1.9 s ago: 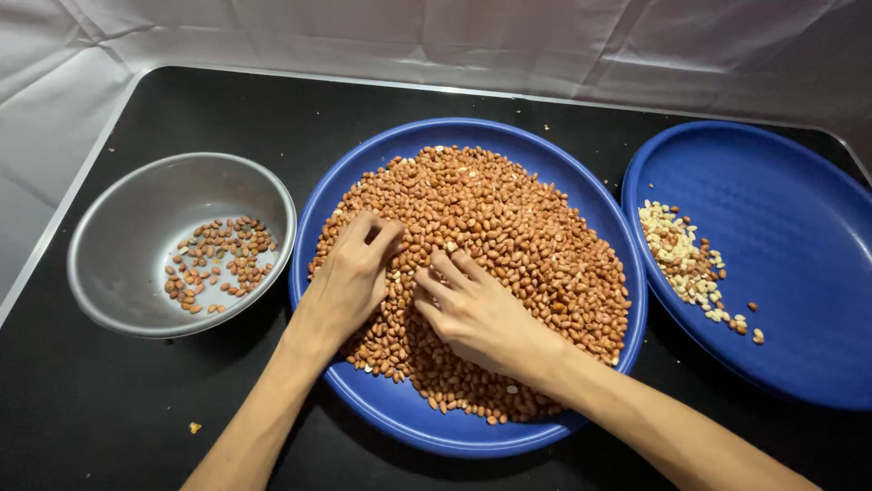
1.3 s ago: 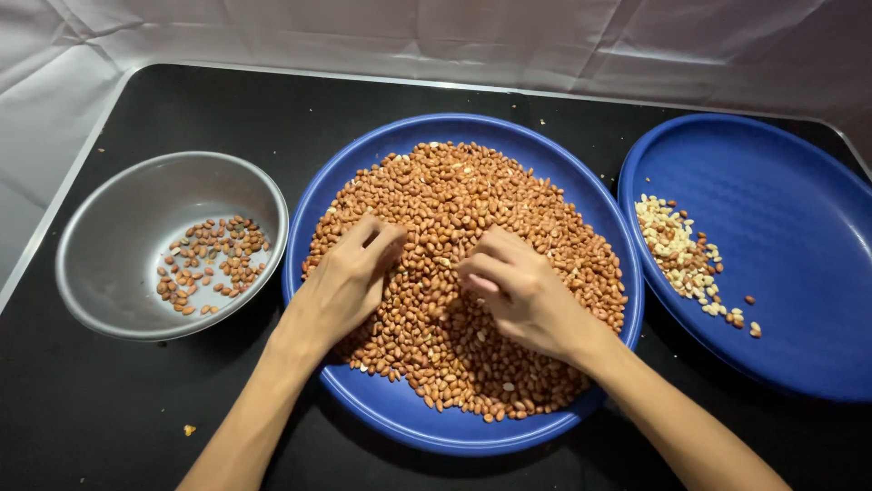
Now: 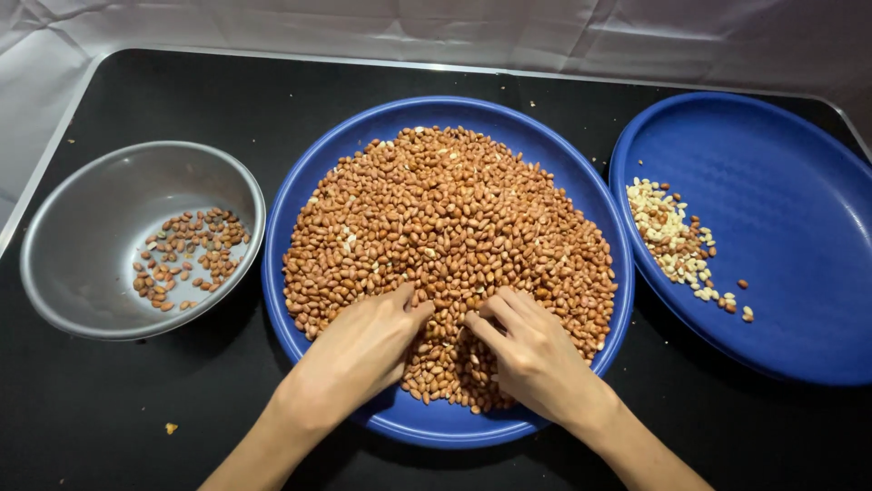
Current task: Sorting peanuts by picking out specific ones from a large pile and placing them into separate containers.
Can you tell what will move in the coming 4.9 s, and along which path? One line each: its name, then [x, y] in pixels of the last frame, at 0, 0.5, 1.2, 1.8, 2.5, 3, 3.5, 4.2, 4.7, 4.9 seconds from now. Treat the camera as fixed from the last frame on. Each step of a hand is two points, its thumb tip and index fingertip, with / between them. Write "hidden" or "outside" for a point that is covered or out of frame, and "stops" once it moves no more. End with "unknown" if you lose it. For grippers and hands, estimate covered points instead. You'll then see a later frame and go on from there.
left hand: [390, 339]/[420, 321] [417, 304]/[461, 292] [440, 316]/[457, 302] [435, 292]/[440, 277] [397, 284]/[417, 269] [387, 291]/[420, 267] [405, 279]/[416, 267] stops
right hand: [506, 333]/[470, 322] [628, 254]/[607, 249] [507, 299]/[480, 294] [525, 310]/[493, 307] [582, 274]/[576, 265] [581, 265]/[568, 248] [571, 276]/[559, 267] [611, 291]/[581, 263] [581, 275]/[575, 276] [578, 279]/[569, 271]

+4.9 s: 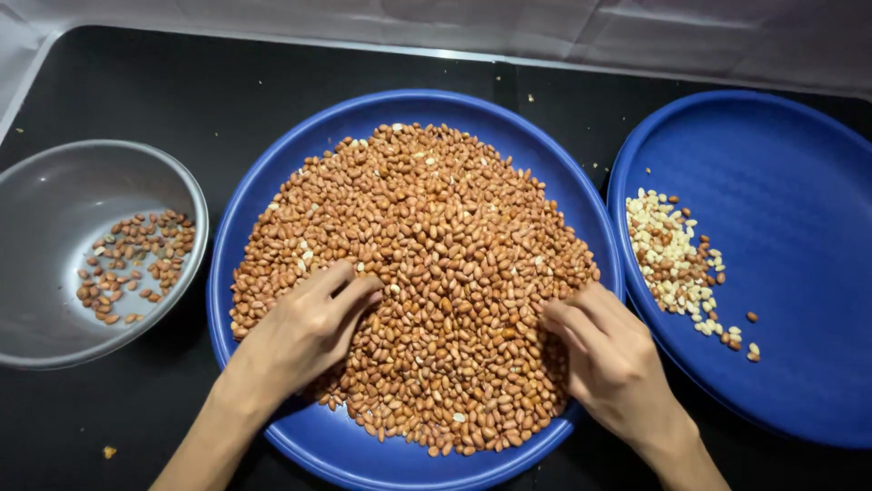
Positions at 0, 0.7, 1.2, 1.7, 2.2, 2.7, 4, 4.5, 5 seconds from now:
left hand: [370, 304]/[376, 293] [380, 318]/[386, 310] [406, 298]/[408, 288] [408, 297]/[420, 279] [422, 305]/[442, 296] [423, 304]/[437, 295] [414, 311]/[438, 302] [420, 317]/[455, 310] [402, 308]/[448, 303]
right hand: [553, 324]/[545, 312] [637, 302]/[632, 309] [705, 277]/[699, 278] [710, 272]/[701, 268] [576, 290]/[558, 282] [572, 291]/[548, 297] [615, 291]/[588, 290] [560, 329]/[531, 338] [562, 330]/[521, 337]

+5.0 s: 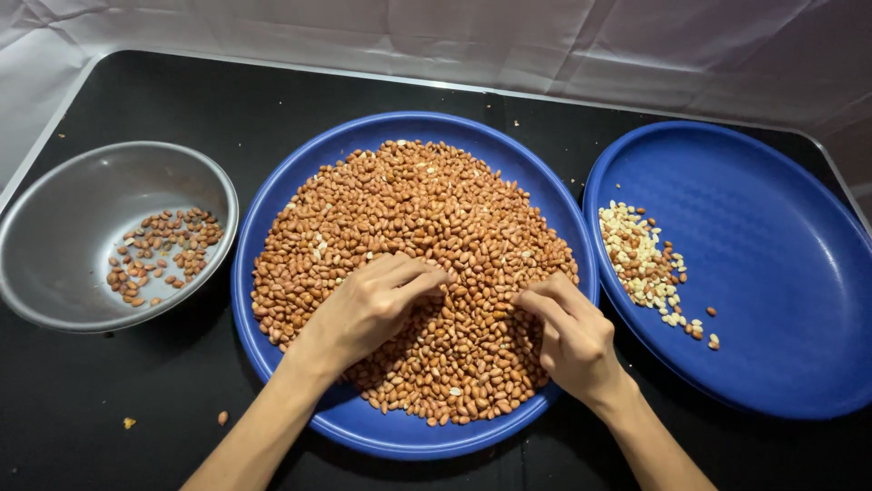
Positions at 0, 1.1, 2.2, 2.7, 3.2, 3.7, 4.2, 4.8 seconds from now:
left hand: [408, 284]/[449, 277] [428, 303]/[447, 292] [410, 299]/[447, 279] [401, 300]/[454, 284] [193, 195]/[197, 191] [348, 258]/[366, 237] [380, 297]/[416, 280] [383, 297]/[417, 283]
right hand: [546, 297]/[512, 303] [660, 245]/[660, 248] [640, 251]/[643, 253] [639, 253]/[641, 252] [640, 252]/[641, 250] [656, 247]/[650, 246] [524, 309]/[509, 306] [522, 308]/[507, 308]

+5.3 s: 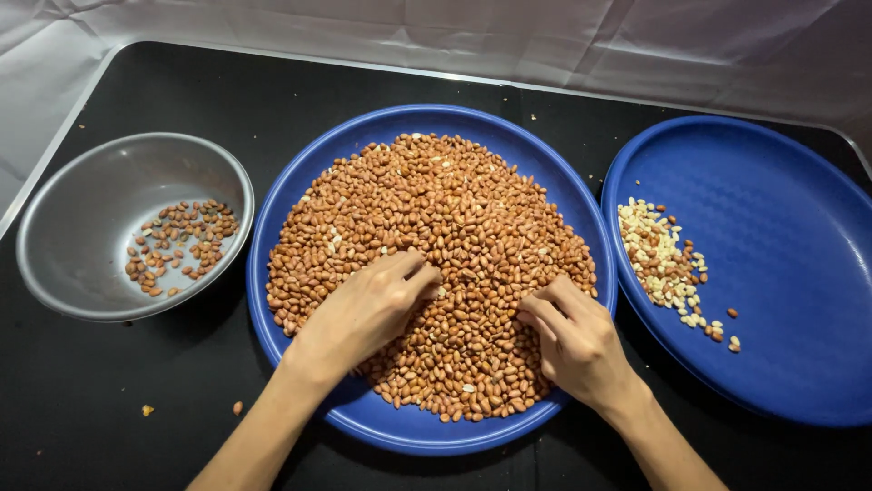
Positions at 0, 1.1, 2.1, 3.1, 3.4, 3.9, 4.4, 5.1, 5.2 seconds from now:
left hand: [426, 288]/[428, 289] [420, 305]/[460, 295] [493, 342]/[530, 319] [411, 288]/[407, 247] [317, 216]/[313, 207] [483, 330]/[508, 318] [486, 325]/[511, 309] [384, 301]/[394, 273] [383, 306]/[398, 283]
right hand: [530, 305]/[523, 306] [683, 242]/[687, 220] [507, 356]/[491, 320] [520, 323]/[505, 321] [580, 290]/[549, 279] [527, 321]/[509, 306] [522, 335]/[502, 327] [711, 243]/[699, 229] [686, 245]/[673, 231]

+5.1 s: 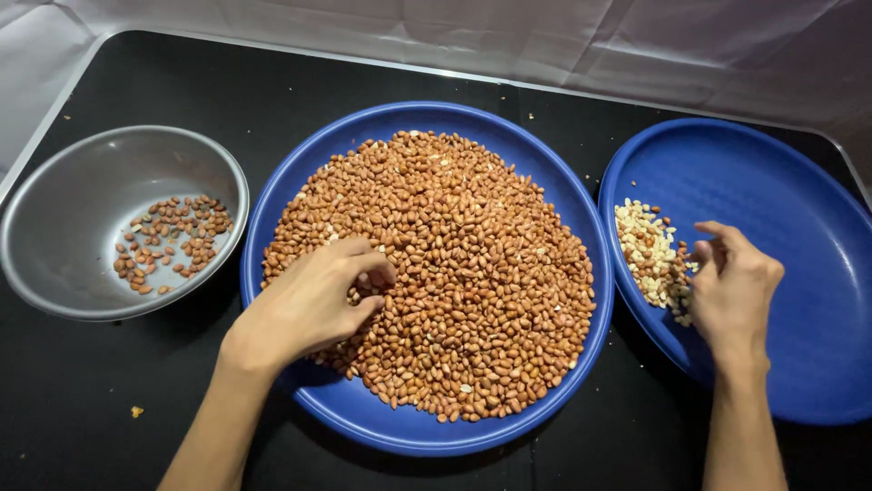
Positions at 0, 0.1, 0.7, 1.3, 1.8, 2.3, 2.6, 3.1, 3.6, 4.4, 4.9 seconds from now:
left hand: [382, 301]/[392, 273] [380, 306]/[395, 283] [402, 327]/[417, 283] [431, 335]/[450, 304] [386, 268]/[398, 251] [264, 206]/[265, 191] [392, 246]/[368, 176] [450, 295]/[425, 204] [497, 351]/[517, 285] [357, 254]/[361, 240] [375, 278]/[384, 256]
right hand: [705, 245]/[693, 231] [682, 247]/[669, 233] [561, 287]/[533, 283] [554, 285]/[531, 286] [558, 288]/[530, 287] [560, 294]/[536, 287] [557, 292]/[537, 286] [556, 290]/[527, 287] stops

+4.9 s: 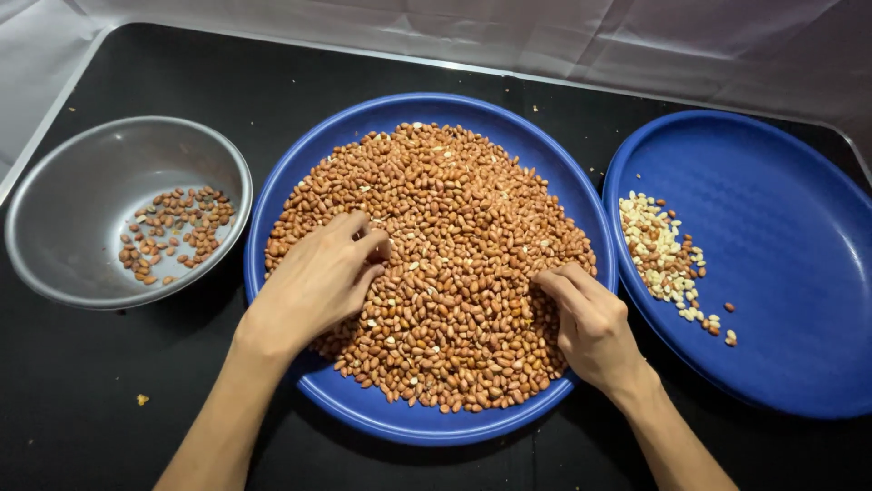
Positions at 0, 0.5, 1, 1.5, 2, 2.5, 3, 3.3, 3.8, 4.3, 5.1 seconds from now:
left hand: [378, 270]/[386, 248] [384, 269]/[390, 237] [392, 254]/[416, 239] [256, 180]/[261, 171] [402, 248]/[404, 231] [395, 252]/[413, 224] [404, 246]/[413, 233] [408, 253]/[418, 240] [442, 287]/[452, 268] [443, 288]/[455, 268] [449, 292]/[464, 275]
right hand: [557, 282]/[527, 281] [554, 281]/[527, 281] [553, 282]/[527, 280] [551, 288]/[536, 279] [556, 287]/[538, 279] [688, 259]/[661, 234] [647, 277]/[608, 240] [572, 295]/[526, 288] [540, 296]/[516, 291] [630, 253]/[614, 235] [545, 298]/[507, 301]

